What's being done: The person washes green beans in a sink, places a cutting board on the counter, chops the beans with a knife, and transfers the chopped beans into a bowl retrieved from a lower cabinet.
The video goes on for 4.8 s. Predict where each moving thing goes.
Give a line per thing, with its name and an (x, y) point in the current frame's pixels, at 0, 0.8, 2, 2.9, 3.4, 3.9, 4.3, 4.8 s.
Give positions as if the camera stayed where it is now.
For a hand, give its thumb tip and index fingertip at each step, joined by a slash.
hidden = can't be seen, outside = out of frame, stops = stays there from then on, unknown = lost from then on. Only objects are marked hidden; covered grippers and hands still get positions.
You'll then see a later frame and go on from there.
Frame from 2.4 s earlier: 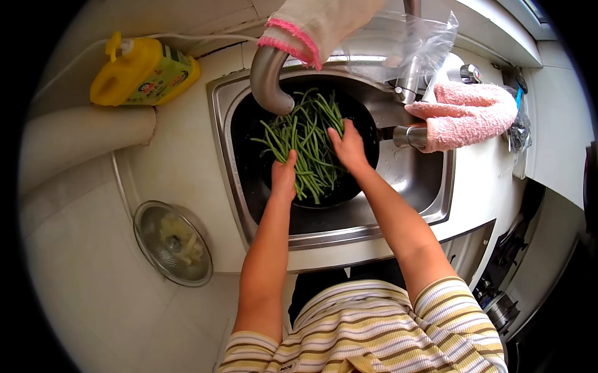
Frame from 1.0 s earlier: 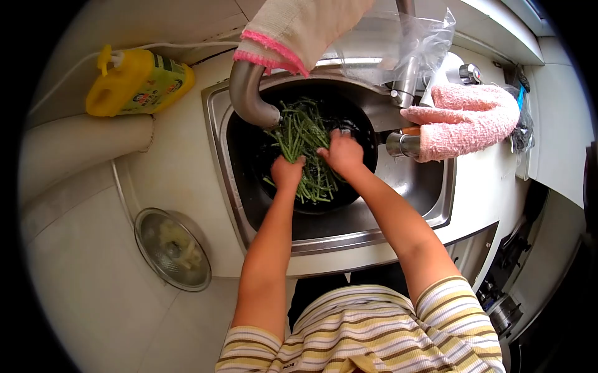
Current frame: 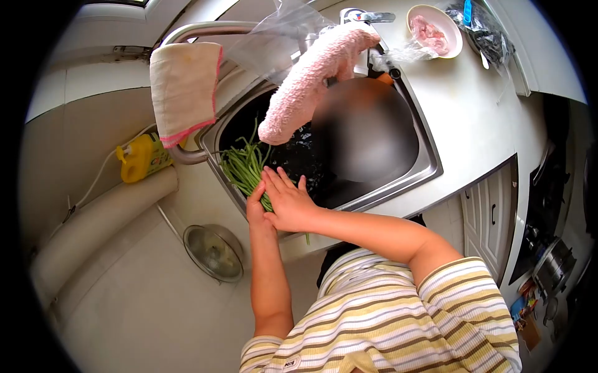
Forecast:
bunch of green beans: (254, 177) (223, 209) (220, 212) (224, 218) (215, 231) (189, 249) (189, 251) (233, 224)
black wok with wooden handle: (283, 154) (283, 154) (283, 154) (270, 153) (276, 171) (285, 202) (299, 227) (332, 169)
left hand: (261, 181)/(266, 170) (218, 209)/(221, 193) (212, 210)/(213, 196) (216, 218)/(216, 204) (203, 229)/(204, 219) (171, 244)/(174, 235) (163, 248)/(166, 239) (209, 223)/(214, 211)
right hand: (269, 214)/(267, 173) (265, 153)/(265, 140) (284, 169)/(286, 167) (329, 108)/(309, 93) (345, 151)/(346, 143) (376, 199)/(379, 190) (396, 224)/(398, 218) (426, 188)/(428, 184)

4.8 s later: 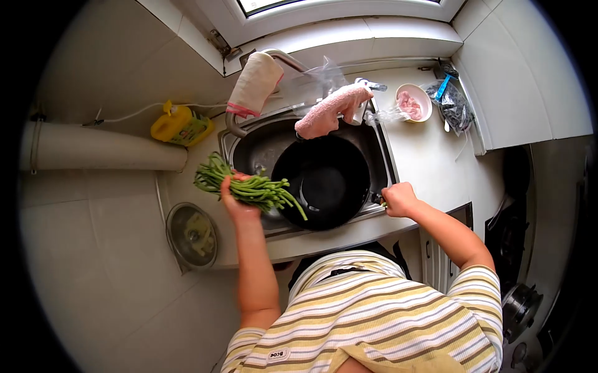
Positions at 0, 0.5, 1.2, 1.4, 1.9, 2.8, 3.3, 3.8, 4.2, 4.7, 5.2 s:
bunch of green beans: (243, 186) (303, 170) (302, 160) (301, 157) (286, 155) (287, 153) (292, 155) (292, 159) (281, 163) (280, 162) (275, 163)
black wok with wooden handle: (320, 182) (337, 167) (321, 172) stops
chrome faucet lever: (373, 86) (373, 86) (367, 88) (362, 84) stops
single long green bean: hidden hidden hidden hidden hidden (319, 153) (332, 149) (328, 148) (320, 148) (323, 153) (344, 136)
left hand: (226, 177)/(233, 171) (299, 160)/(301, 155) (312, 159)/(310, 156) (311, 156)/(309, 153) (295, 149)/(293, 146) (279, 145)/(278, 141) (285, 149)/(285, 143) (289, 159)/(292, 145) (277, 164)/(282, 148) (275, 163)/(282, 142) (269, 164)/(282, 141)
right hand: (388, 206)/(390, 204) (386, 191)/(388, 183) (373, 97)/(383, 99) (374, 99)/(382, 105) (307, 141)/(306, 141) (336, 152)/(329, 151) (353, 143)/(345, 145) (354, 130)/(350, 134) (349, 134)/(346, 139) (354, 151)/(348, 148) (383, 137)/(380, 136)

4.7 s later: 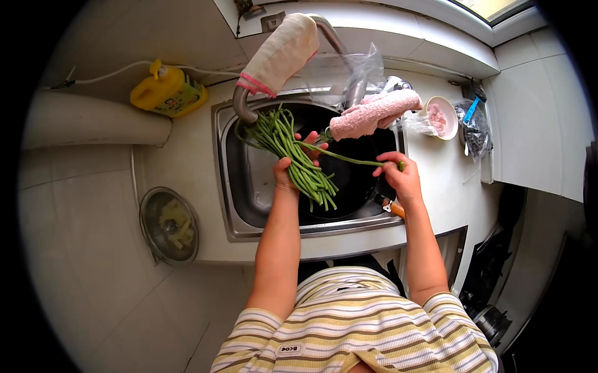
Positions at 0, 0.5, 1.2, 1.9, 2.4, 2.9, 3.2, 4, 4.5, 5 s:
bunch of green beans: (293, 159) (286, 159) (275, 170) (295, 176) (295, 175) (293, 177) (295, 167) (300, 175) (296, 182) (299, 183)
single long green bean: (348, 159) (373, 143) (388, 137) (325, 192) (359, 152) hidden hidden hidden hidden hidden
single long green bean: hidden hidden hidden hidden hidden hidden hidden hidden (300, 151) (288, 147)
left hand: (288, 161)/(299, 135) (280, 160)/(296, 131) (269, 169)/(284, 148) (295, 178)/(306, 150) (294, 175)/(306, 164) (293, 170)/(298, 156) (299, 169)/(305, 152) (315, 184)/(310, 172) (307, 189)/(308, 178) (309, 187)/(310, 174)
right hand: (386, 165)/(378, 159) (419, 155)/(414, 153) (432, 183)/(434, 175) (331, 191)/(327, 183) (316, 146)/(315, 134) (314, 157)/(315, 151) (325, 203)/(313, 192) (302, 137)/(306, 137) (296, 138)/(301, 136) (280, 137)/(287, 133)

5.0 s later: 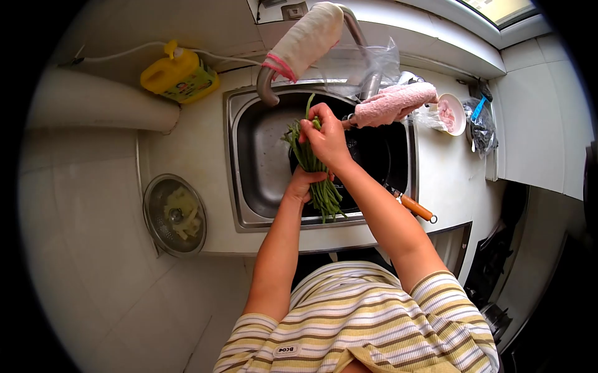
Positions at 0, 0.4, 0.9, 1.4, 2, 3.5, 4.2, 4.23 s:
bunch of green beans: (316, 171) (306, 168) (299, 167) (309, 164) (315, 162) (326, 130) (322, 135) (322, 134)
single long green bean: (307, 133) (299, 131) (357, 142) (317, 144) hidden hidden hidden hidden
left hand: (327, 174)/(327, 163) (322, 176)/(323, 159) (308, 170)/(310, 156) (315, 170)/(319, 149) (321, 173)/(325, 156) (341, 127)/(335, 119) (331, 129)/(328, 122) (332, 129)/(328, 121)
right hand: (301, 122)/(308, 119) (294, 111)/(302, 108) (342, 117)/(351, 112) (319, 114)/(324, 115) (352, 133)/(357, 136) (375, 142)/(373, 144) (357, 151)/(356, 144) (357, 150)/(357, 144)

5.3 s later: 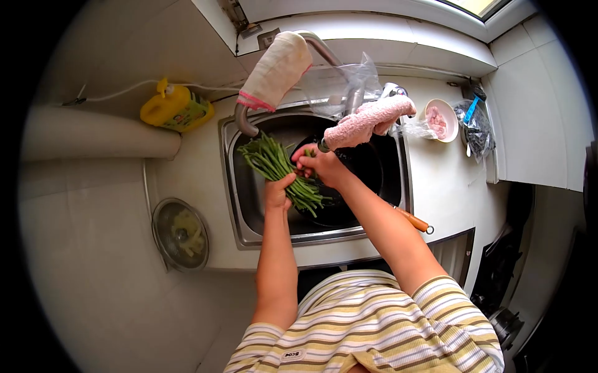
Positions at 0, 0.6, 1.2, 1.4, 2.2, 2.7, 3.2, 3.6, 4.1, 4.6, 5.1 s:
bunch of green beans: (281, 173) (316, 160) (312, 147) (309, 144) (317, 172) (299, 190) (284, 176) (287, 193) (305, 188) (292, 193) (319, 219)
chrome faucet lever: (398, 91) (398, 91) (398, 91) (398, 91) (402, 102) (412, 98) stops
left hand: (292, 174)/(289, 165) (326, 159)/(325, 147) (328, 144)/(321, 133) (325, 140)/(314, 128) (320, 162)/(321, 161) (308, 187)/(308, 187) (278, 195)/(275, 180) (287, 201)/(285, 192) (293, 204)/(295, 190) (276, 213)/(275, 203) (320, 232)/(322, 222)
right hand: (300, 155)/(296, 154) (338, 169)/(339, 166) (356, 158)/(355, 167) (374, 151)/(371, 161) (404, 115)/(401, 118) (400, 139)/(394, 134) (352, 191)/(353, 190) (337, 207)/(337, 207) (354, 186)/(352, 180) (348, 191)/(342, 184) (386, 251)/(385, 245)

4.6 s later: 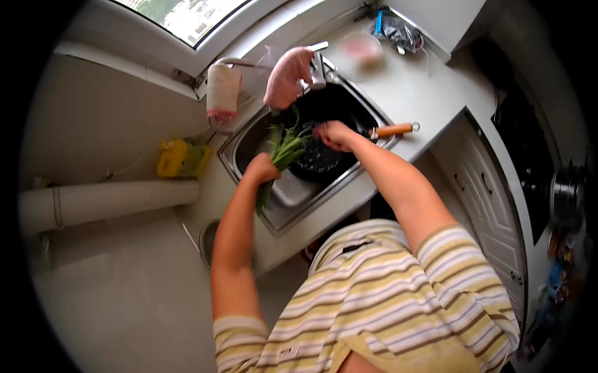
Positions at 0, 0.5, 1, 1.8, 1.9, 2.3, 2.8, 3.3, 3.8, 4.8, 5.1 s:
bunch of green beans: (278, 159) (294, 155) (460, 211) (552, 299) (557, 297) (566, 292) (565, 296) hidden hidden hidden hidden
clear plastic bag with green scraps: hidden hidden (542, 296) (542, 296) (542, 296) (542, 294) (547, 308) stops
left hand: (274, 178)/(272, 174) (301, 163)/(301, 157) (462, 207)/(469, 196) (554, 301)/(557, 294) (559, 297)/(561, 291) (567, 291)/(567, 289) (567, 295)/(568, 288) unknown
right hand: (319, 135)/(314, 134) (368, 152)/(363, 148) (500, 242)/(501, 238) (528, 329)/(527, 328) (536, 322)/(534, 322) (543, 309)/(540, 312) (549, 320)/(548, 320) unknown

